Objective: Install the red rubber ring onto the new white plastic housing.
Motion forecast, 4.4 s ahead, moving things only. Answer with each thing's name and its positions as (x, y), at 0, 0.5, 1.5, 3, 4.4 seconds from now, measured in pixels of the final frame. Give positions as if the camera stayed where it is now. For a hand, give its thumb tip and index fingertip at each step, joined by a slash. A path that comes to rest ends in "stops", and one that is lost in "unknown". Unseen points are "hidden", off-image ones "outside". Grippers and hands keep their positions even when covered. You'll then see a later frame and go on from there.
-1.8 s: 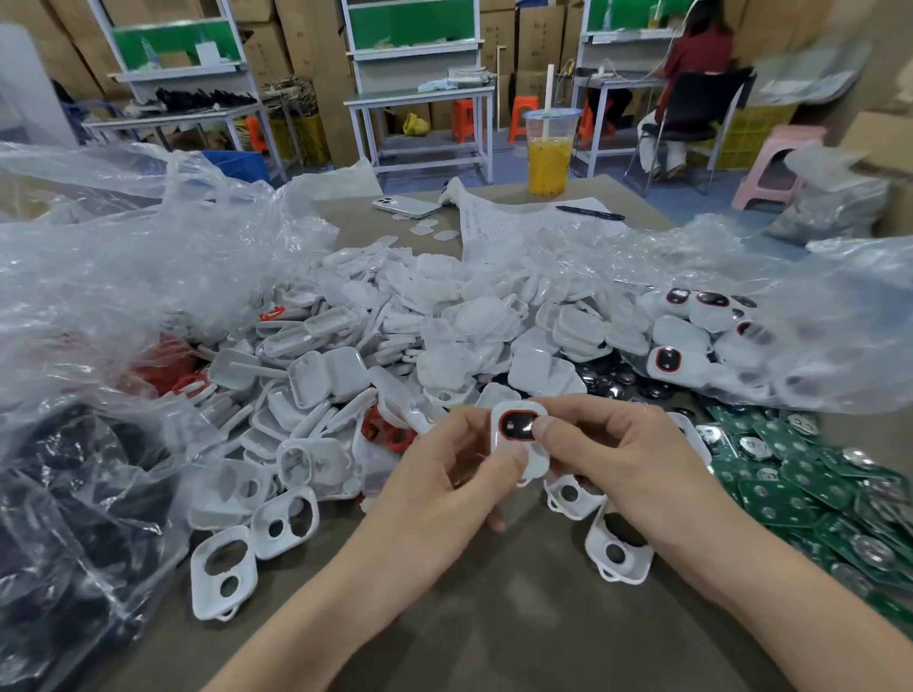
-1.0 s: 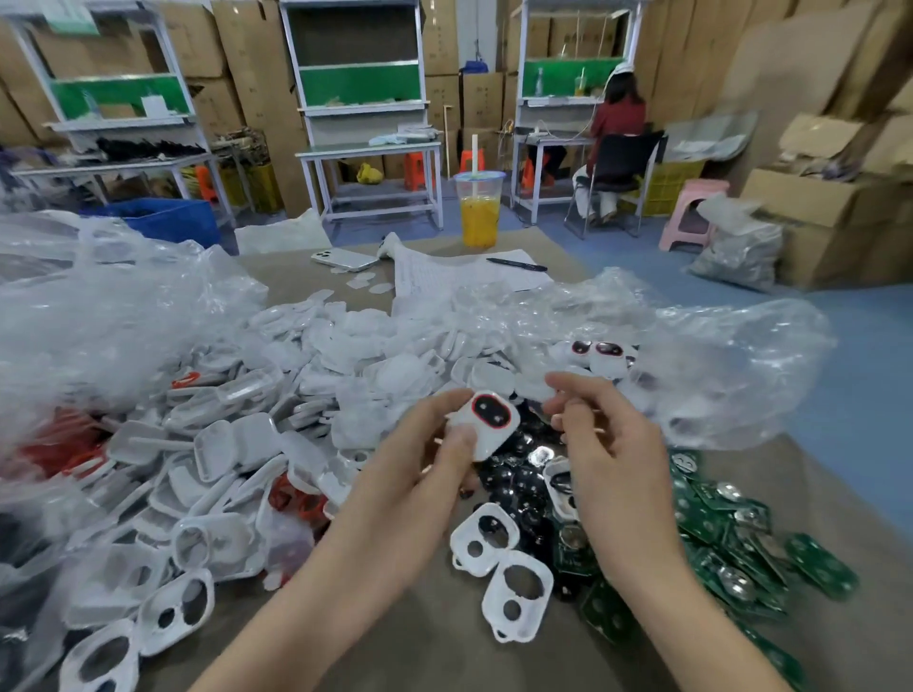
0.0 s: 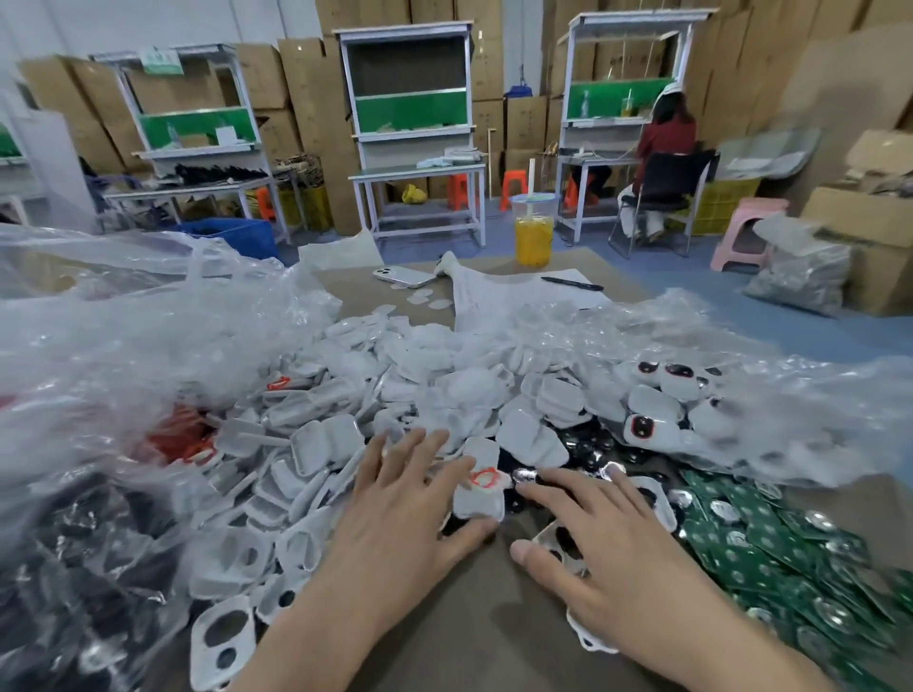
red rubber ring: (485, 478) (485, 478) (485, 478) (505, 517) (463, 441)
white plastic housing: hidden hidden hidden (560, 431) (519, 470)
left hand: (490, 519)/(468, 474) (463, 496)/(453, 478) (433, 524)/(471, 471) (518, 542)/(514, 534) (463, 452)/(463, 443)
right hand: (528, 546)/(509, 473) (481, 474)/(464, 441) (507, 470)/(484, 464) (568, 386)/(548, 371) (478, 457)/(465, 464)

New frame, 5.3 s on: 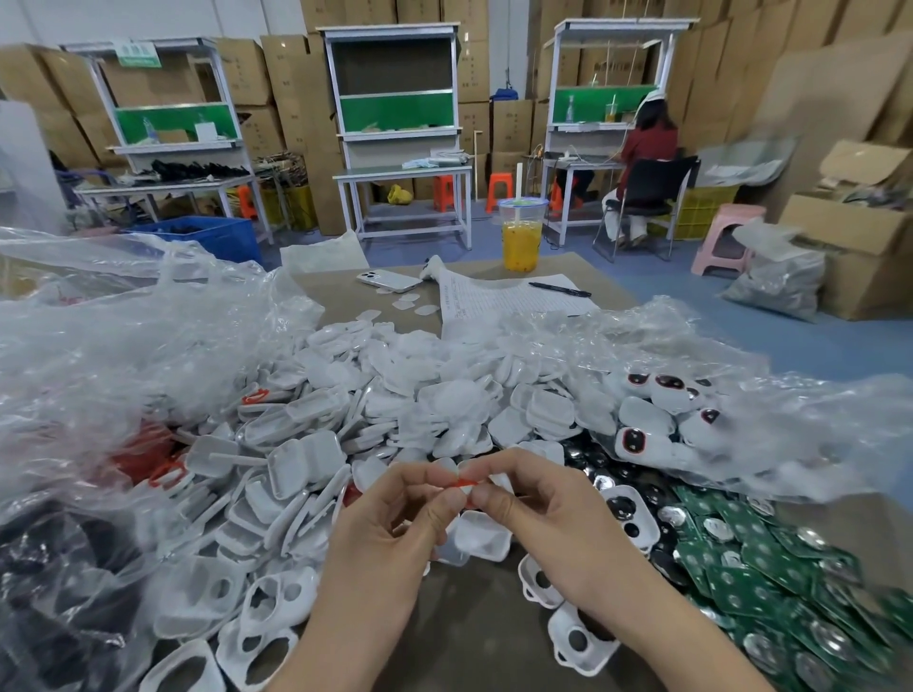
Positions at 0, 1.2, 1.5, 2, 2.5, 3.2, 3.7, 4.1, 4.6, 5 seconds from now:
red rubber ring: (464, 487) (466, 490) (466, 490) (470, 490) (466, 495) (444, 481) (462, 483) (464, 486) (464, 487) (452, 459)
white plastic housing: (499, 487) (503, 487) (502, 487) (506, 486) (509, 482) (500, 483) (500, 487) (502, 489) (509, 511) (518, 484)
left hand: (473, 488)/(455, 481) (468, 502)/(455, 494) (464, 506)/(455, 496) (470, 509)/(459, 492) (480, 514)/(458, 498) (458, 493)/(434, 491) (479, 492)/(458, 488) (471, 485)/(459, 493) (475, 506)/(466, 475) (450, 474)/(451, 463)
right hand: (471, 488)/(456, 476) (472, 488)/(466, 485) (472, 488)/(466, 484) (474, 488)/(469, 485) (474, 484)/(469, 483) (465, 483)/(462, 471) (470, 486)/(461, 481) (467, 483)/(464, 485) (485, 479)/(475, 489) (503, 463)/(486, 430)

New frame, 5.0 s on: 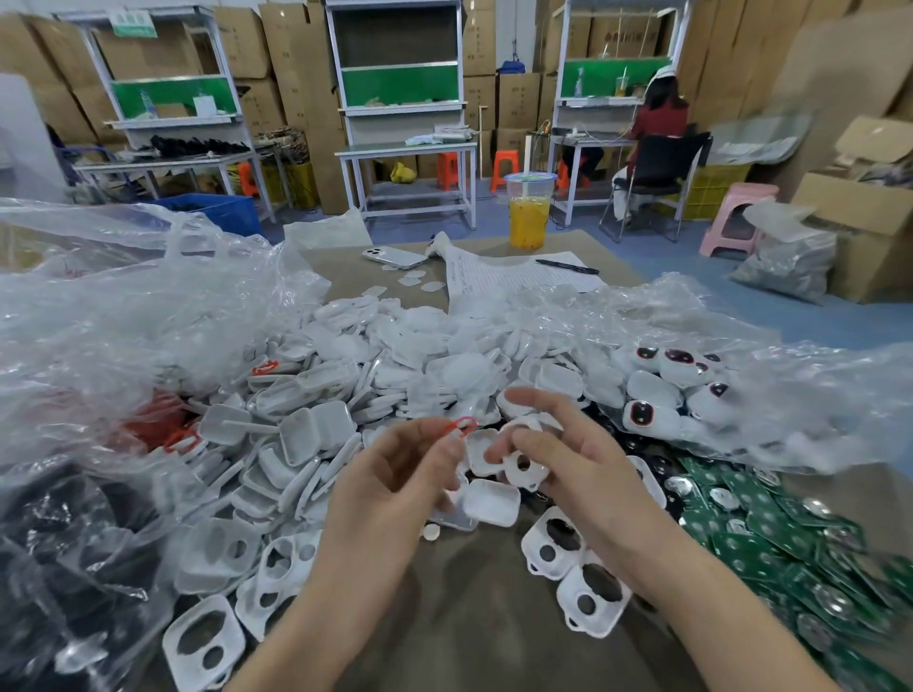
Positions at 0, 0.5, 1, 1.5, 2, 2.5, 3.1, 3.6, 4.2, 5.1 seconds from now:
red rubber ring: (464, 427) (414, 422) (468, 448) (476, 452) (479, 466) (481, 467) (479, 453) stops
white plastic housing: (529, 451) (526, 445) (499, 455) (495, 455) (497, 466) (506, 467) (492, 463) (488, 468) stops
left hand: (463, 439)/(463, 429) (405, 421)/(435, 432) (481, 458)/(469, 438) (476, 462)/(470, 461) (484, 466)/(472, 471) (493, 488)/(485, 457) (478, 468)/(474, 445) stops
right hand: (514, 430)/(497, 399) (523, 420)/(497, 396) (495, 442)/(482, 398) (490, 447)/(477, 403) (488, 461)/(475, 414) (493, 456)/(477, 423) (494, 456)/(472, 417) (489, 462)/(467, 419) (491, 462)/(465, 420) (490, 453)/(463, 422)

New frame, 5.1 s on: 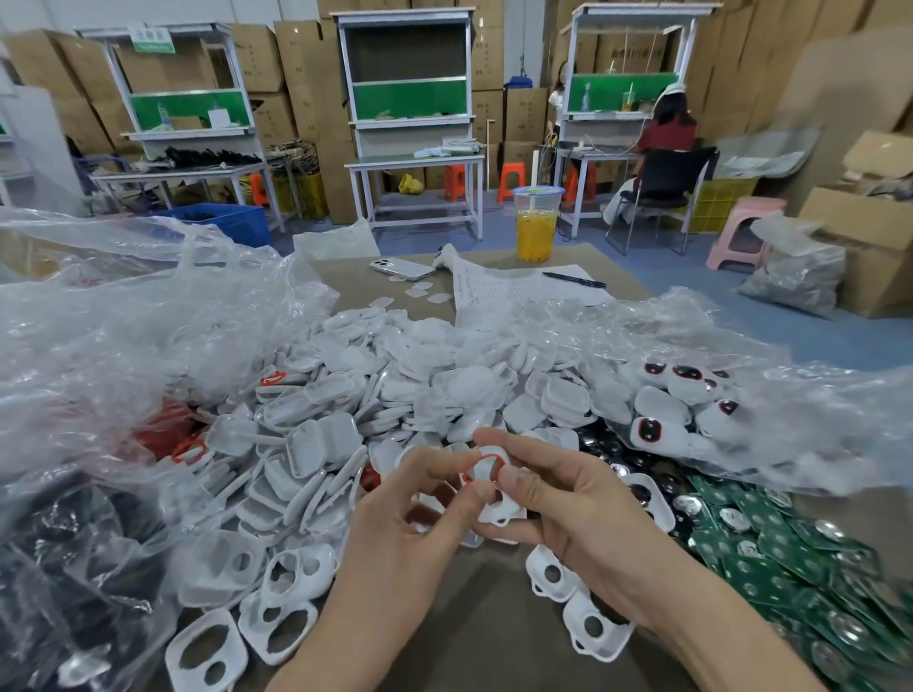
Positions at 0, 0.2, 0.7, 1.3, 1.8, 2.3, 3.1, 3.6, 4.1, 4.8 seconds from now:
white plastic housing: (496, 487) (495, 485) (493, 488) (489, 496) (487, 498) (485, 500) (481, 500) (478, 498) (477, 491) (477, 490)
left hand: (486, 490)/(481, 462) (492, 478)/(485, 462) (476, 477)/(478, 465) (492, 478)/(486, 454) (486, 483)/(483, 453) (484, 483)/(482, 457) (473, 478)/(480, 463) (471, 478)/(479, 459) (476, 477)/(480, 443) (481, 482)/(481, 454)
right hand: (496, 469)/(469, 437) (499, 469)/(474, 435) (498, 473)/(473, 436) (495, 483)/(466, 450) (497, 484)/(468, 451) (495, 482)/(465, 447) (486, 483)/(466, 450) (490, 485)/(466, 448) (483, 487)/(470, 436) (479, 489)/(470, 442)

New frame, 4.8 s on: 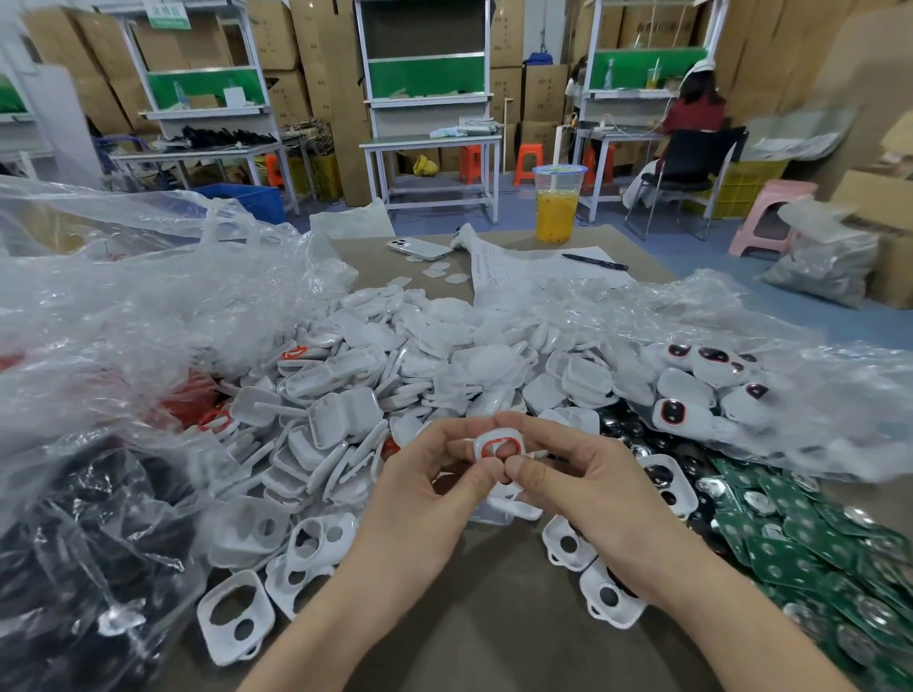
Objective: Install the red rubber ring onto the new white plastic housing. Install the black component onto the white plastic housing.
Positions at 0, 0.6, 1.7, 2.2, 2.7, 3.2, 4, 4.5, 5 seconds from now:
white plastic housing: (501, 462) (499, 461) (499, 460) (500, 472) (507, 470) (647, 390) (631, 410) (605, 417) (591, 432)
black oval component: hidden hidden hidden hidden hidden hidden (558, 477) (521, 453) (526, 425)
left hand: (505, 455)/(506, 427) (509, 454)/(503, 425) (498, 442)/(505, 428) (495, 439)/(497, 446) (479, 438)/(501, 441) (588, 467)/(596, 443) (545, 463)/(566, 463) (537, 444)/(562, 419) (510, 432)/(515, 415)
right hand: (503, 462)/(495, 416) (503, 461)/(494, 415) (511, 446)/(494, 422) (502, 455)/(489, 433) (512, 443)/(499, 428) (647, 378)/(635, 353) (618, 385)/(599, 368) (588, 392)/(568, 384) (547, 408)/(541, 408)

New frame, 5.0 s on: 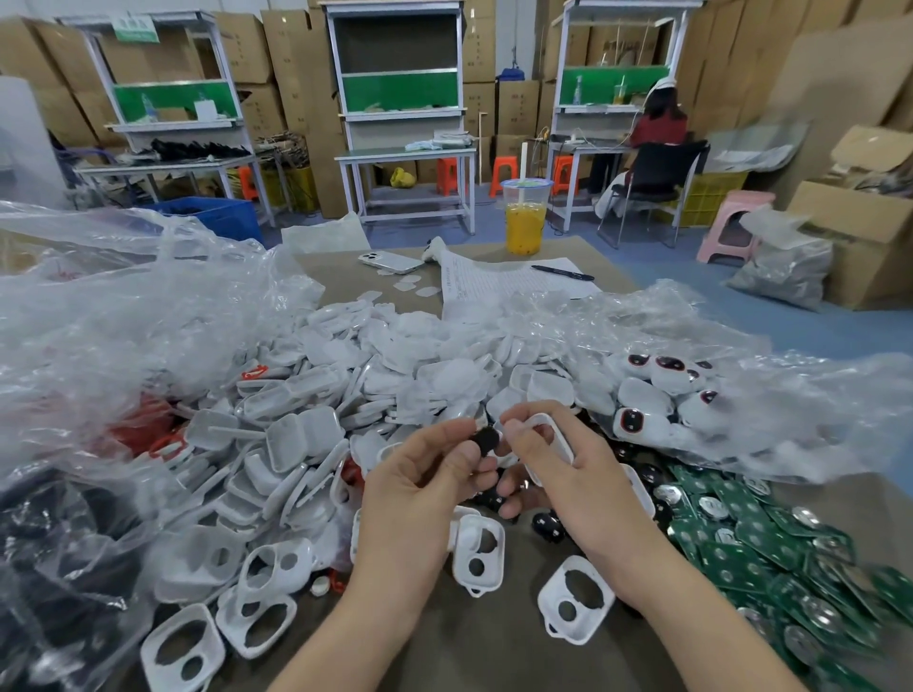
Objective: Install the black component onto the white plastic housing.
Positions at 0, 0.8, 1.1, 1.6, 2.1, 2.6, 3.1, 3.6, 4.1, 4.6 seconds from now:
white plastic housing: (546, 447) (535, 448) (534, 450) (537, 450) (542, 450) (542, 447) (545, 448) (544, 446) (525, 459) (500, 439)
left hand: (469, 448)/(474, 432) (481, 444)/(492, 434) (480, 443)/(489, 425) (481, 447)/(482, 440) (477, 457)/(481, 464) (486, 454)/(482, 446) (485, 447)/(477, 432) (487, 446)/(476, 426) (478, 440)/(485, 448) (479, 440)/(480, 441)
right hand: (504, 424)/(497, 424) (492, 447)/(491, 434) (489, 450)/(481, 430) (490, 450)/(494, 441) (493, 449)/(498, 447) (492, 448)/(496, 442) (496, 445)/(502, 445) (497, 443)/(500, 442) (516, 419)/(496, 428) (504, 439)/(483, 407)

